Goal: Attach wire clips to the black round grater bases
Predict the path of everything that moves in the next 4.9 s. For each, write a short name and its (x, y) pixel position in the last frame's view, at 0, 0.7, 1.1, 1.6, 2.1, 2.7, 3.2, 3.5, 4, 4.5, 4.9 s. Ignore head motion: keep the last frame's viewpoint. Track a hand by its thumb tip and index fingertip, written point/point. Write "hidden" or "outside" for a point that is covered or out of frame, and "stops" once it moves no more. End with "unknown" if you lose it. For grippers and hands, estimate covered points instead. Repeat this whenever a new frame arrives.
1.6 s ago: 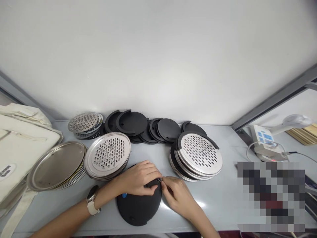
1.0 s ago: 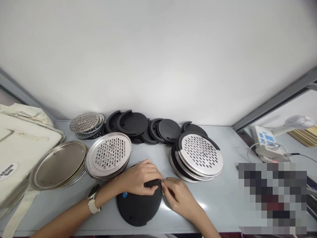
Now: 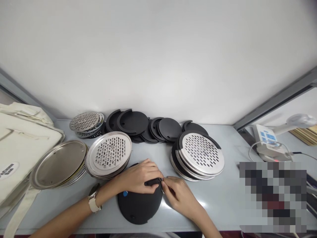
left hand: (157, 185)/(164, 181) (156, 183)/(164, 181) (156, 182)/(163, 181) (156, 181)/(161, 177) (157, 181)/(161, 177) (157, 181)/(162, 176) (155, 177)/(159, 177) (154, 175)/(157, 176) (154, 175)/(155, 177) (154, 175)/(157, 177) (155, 175)/(159, 177)
right hand: (162, 183)/(169, 193) (162, 182)/(167, 193) (162, 182)/(165, 193) (162, 179)/(164, 189) (164, 178)/(164, 186) (160, 180)/(162, 185) (162, 180)/(162, 185) (161, 181)/(165, 188) (162, 181)/(164, 187) stops

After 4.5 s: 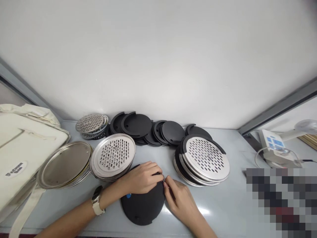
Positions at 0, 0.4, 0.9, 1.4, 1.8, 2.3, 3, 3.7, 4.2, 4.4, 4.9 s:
black round grater base: (143, 196) (143, 196) (142, 197) (142, 199) (142, 200) (142, 201) (142, 201) (143, 196) (148, 188) stops
small metal wire clip: (164, 180) (164, 180) (164, 182) (165, 186) (165, 187) (165, 187) (164, 180) (167, 176) (169, 174) (168, 173) (167, 176)
left hand: (157, 178)/(161, 181) (158, 178)/(162, 181) (158, 178)/(161, 183) (157, 181)/(162, 185) (158, 181)/(162, 185) (158, 182)/(162, 186) (159, 178)/(162, 181) (160, 208)/(163, 203) (161, 180)/(166, 182) (161, 173)/(161, 174) (157, 174)/(167, 172)
right hand: (166, 184)/(167, 191) (167, 185)/(165, 190) (167, 187)/(167, 193) (167, 191)/(168, 198) (168, 191)/(169, 199) (167, 194)/(170, 202) (167, 185)/(169, 194) (170, 181)/(171, 190) (173, 178)/(172, 184) (171, 178)/(170, 185) (170, 180)/(168, 185)

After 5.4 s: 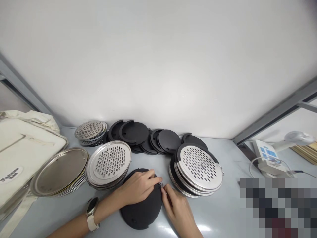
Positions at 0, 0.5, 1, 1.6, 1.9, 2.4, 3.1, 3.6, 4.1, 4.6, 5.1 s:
left hand: (152, 183)/(161, 182) (152, 184)/(160, 183) (152, 184)/(156, 185) (151, 185)/(156, 185) (153, 199)/(152, 192) (155, 194)/(150, 193) (155, 193)/(150, 193) (155, 193)/(151, 190) (156, 196)/(152, 193) (156, 195)/(152, 192) (157, 195)/(161, 189)
right hand: (164, 191)/(164, 198) (163, 194)/(165, 203) (163, 196)/(164, 203) (163, 198)/(164, 206) (163, 198)/(164, 205) (165, 197)/(163, 203) (164, 192)/(164, 199) (164, 196)/(163, 203) (165, 198)/(166, 206) (165, 194)/(166, 202) (164, 197)/(165, 205)

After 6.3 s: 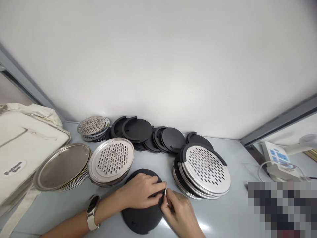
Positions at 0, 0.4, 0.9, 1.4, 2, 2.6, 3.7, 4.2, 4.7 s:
small metal wire clip: (165, 192) (165, 192) (166, 193) (165, 193) (165, 191) (165, 191) (165, 184) (165, 185) (165, 188)
left hand: (159, 194)/(163, 189) (159, 195)/(161, 191) (160, 194)/(162, 190) (159, 195)/(161, 191) (159, 194)/(159, 192) (159, 195)/(158, 192) (159, 194)/(165, 184) (159, 193)/(165, 186) (159, 194)/(163, 188)
right hand: (166, 197)/(167, 205) (166, 197)/(165, 202) (165, 197)/(165, 204) (165, 196)/(167, 206) (165, 196)/(168, 206) (165, 194)/(167, 203) (166, 192)/(165, 199) (167, 191)/(164, 196) (167, 190)/(165, 199)

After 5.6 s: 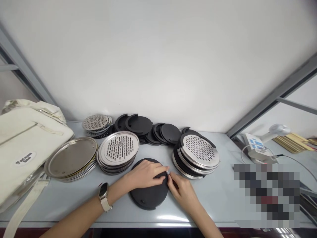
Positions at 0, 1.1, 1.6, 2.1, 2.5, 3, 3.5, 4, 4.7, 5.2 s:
small metal wire clip: (168, 173) (171, 180) (171, 176) (171, 176) (171, 176) (171, 173) (170, 176) (171, 179) (170, 179) (169, 176)
left hand: (163, 176)/(170, 169) (164, 178)/(167, 174) (163, 178)/(166, 175) (163, 179)/(165, 175) (162, 178)/(159, 175) (163, 178)/(159, 174) (163, 177)/(161, 174) (162, 177)/(169, 178) (163, 177)/(166, 176) (163, 173)/(163, 174)
right hand: (169, 177)/(169, 185) (177, 183)/(179, 191) (248, 180)/(263, 190) (245, 177)/(260, 182) (237, 181)/(242, 173) (173, 177)/(172, 178) (173, 176)/(171, 178) (174, 181)/(172, 180) (171, 183)/(169, 184) (171, 181)/(171, 185)

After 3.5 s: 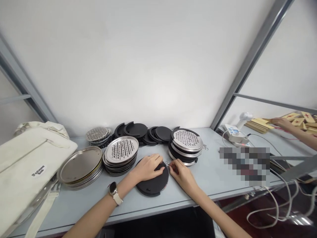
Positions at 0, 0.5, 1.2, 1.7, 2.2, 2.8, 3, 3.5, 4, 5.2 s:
left hand: (162, 167)/(160, 165) (162, 166)/(167, 166) (162, 165)/(165, 166) (162, 163)/(162, 165) (163, 164)/(163, 166) (160, 165)/(164, 167) (160, 165)/(164, 167) (161, 165)/(165, 165) (160, 165)/(167, 164) (161, 165)/(162, 167)

